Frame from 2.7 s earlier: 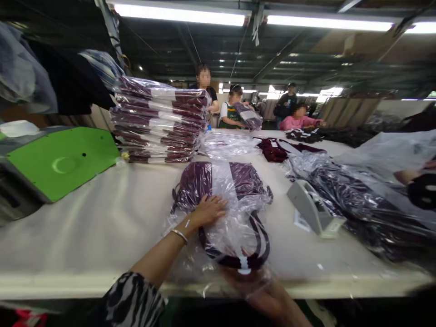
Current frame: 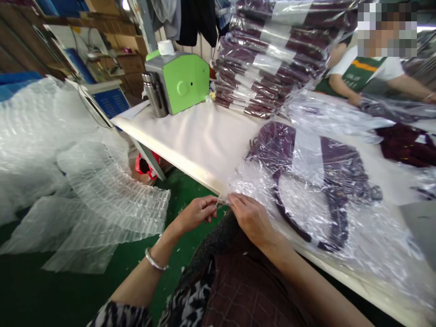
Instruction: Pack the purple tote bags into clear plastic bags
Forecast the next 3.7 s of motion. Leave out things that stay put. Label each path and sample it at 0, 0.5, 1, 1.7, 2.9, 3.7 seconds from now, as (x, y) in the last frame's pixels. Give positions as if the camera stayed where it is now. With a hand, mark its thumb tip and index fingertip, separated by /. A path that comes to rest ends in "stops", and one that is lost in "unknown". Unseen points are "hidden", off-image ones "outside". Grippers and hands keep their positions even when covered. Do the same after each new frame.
purple tote bag in clear plastic bag: (310, 180) (302, 174) (300, 174) (298, 174) (306, 173) (298, 172)
left hand: (218, 208)/(223, 206) (219, 194)/(224, 199) (225, 197)/(228, 210) (233, 229)/(233, 239) (231, 167)/(252, 164) (255, 156)/(254, 157)
right hand: (231, 204)/(226, 197) (233, 194)/(232, 200) (232, 194)/(230, 196) (244, 177)/(244, 182) (239, 184)/(235, 187) (295, 167)/(293, 170)

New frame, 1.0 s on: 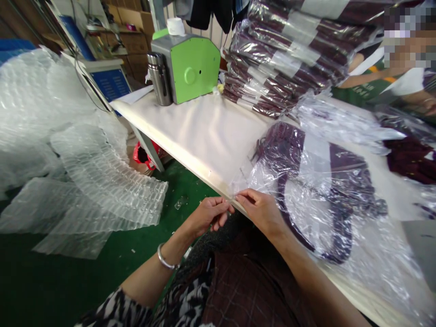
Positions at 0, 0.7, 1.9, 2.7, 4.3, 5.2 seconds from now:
purple tote bag in clear plastic bag: (316, 183) (315, 185) (322, 183) (306, 179) stops
left hand: (231, 200)/(231, 212) (234, 232)/(232, 240) (237, 167)/(261, 167) (262, 157)/(261, 159) (299, 173)/(295, 169) (294, 176)/(296, 172)
right hand: (238, 197)/(235, 198) (253, 180)/(252, 186) (249, 188)/(243, 191) (303, 173)/(300, 176) outside (299, 175)/(309, 175)

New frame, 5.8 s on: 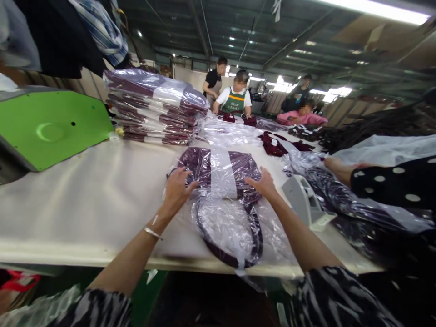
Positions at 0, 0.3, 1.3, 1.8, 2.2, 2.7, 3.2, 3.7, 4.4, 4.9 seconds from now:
purple tote bag in clear plastic bag: (222, 193) (222, 192) (214, 189) (210, 187) (208, 180) (205, 179) (207, 180) (207, 180) (203, 180) (203, 179)
left hand: (195, 184)/(190, 176) (176, 179)/(164, 175) (213, 229)/(227, 211) (211, 239)/(205, 234) (189, 232)/(189, 237) (186, 207)/(186, 202) (201, 180)/(202, 182) (200, 179)/(200, 181) stops
right hand: (244, 182)/(258, 171) (264, 192)/(271, 190) (249, 249)/(257, 230) (252, 261)/(240, 249) (227, 202)/(223, 208) (204, 183)/(205, 186) (204, 182)/(206, 185) (205, 180)/(205, 183) (286, 194)/(284, 193) (323, 198)/(323, 204)

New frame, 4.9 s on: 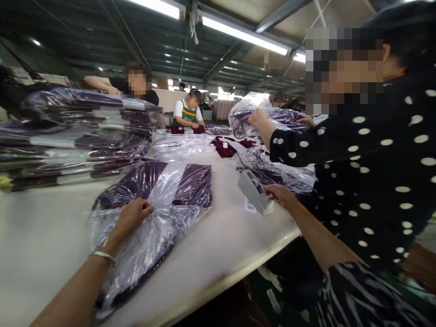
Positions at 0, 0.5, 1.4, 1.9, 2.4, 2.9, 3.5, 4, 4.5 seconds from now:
purple tote bag in clear plastic bag: (157, 207) (161, 210) (160, 210) (157, 211) (156, 211) (155, 211) (161, 211) (149, 214) (150, 213)
left hand: (151, 207)/(149, 212) (150, 209)/(150, 212) (151, 211)/(151, 212) (150, 211)/(150, 212) (152, 209)/(150, 212) (152, 208)/(149, 211) (150, 210)/(150, 211) (114, 215)/(116, 211) (103, 219)/(105, 215)

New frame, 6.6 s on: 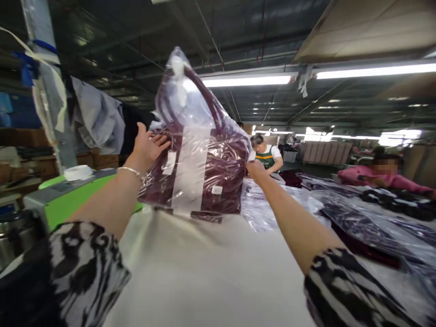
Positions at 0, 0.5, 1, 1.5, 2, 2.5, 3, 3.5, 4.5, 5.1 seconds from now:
purple tote bag in clear plastic bag: (196, 154) outside stops

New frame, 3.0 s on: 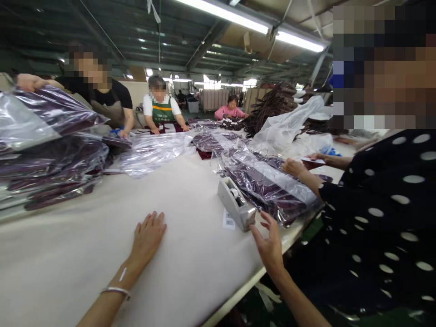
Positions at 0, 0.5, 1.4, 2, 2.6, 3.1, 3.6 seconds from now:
left hand: (164, 227)/(164, 214) (227, 239)/(225, 221) (224, 237)/(227, 227) (203, 216)/(207, 219) (205, 214)/(207, 219) (201, 213)/(202, 217) (207, 223)/(212, 223)
right hand: (251, 224)/(259, 212) (243, 213)/(249, 206) (240, 217)/(247, 210) (238, 216)/(247, 211) unknown

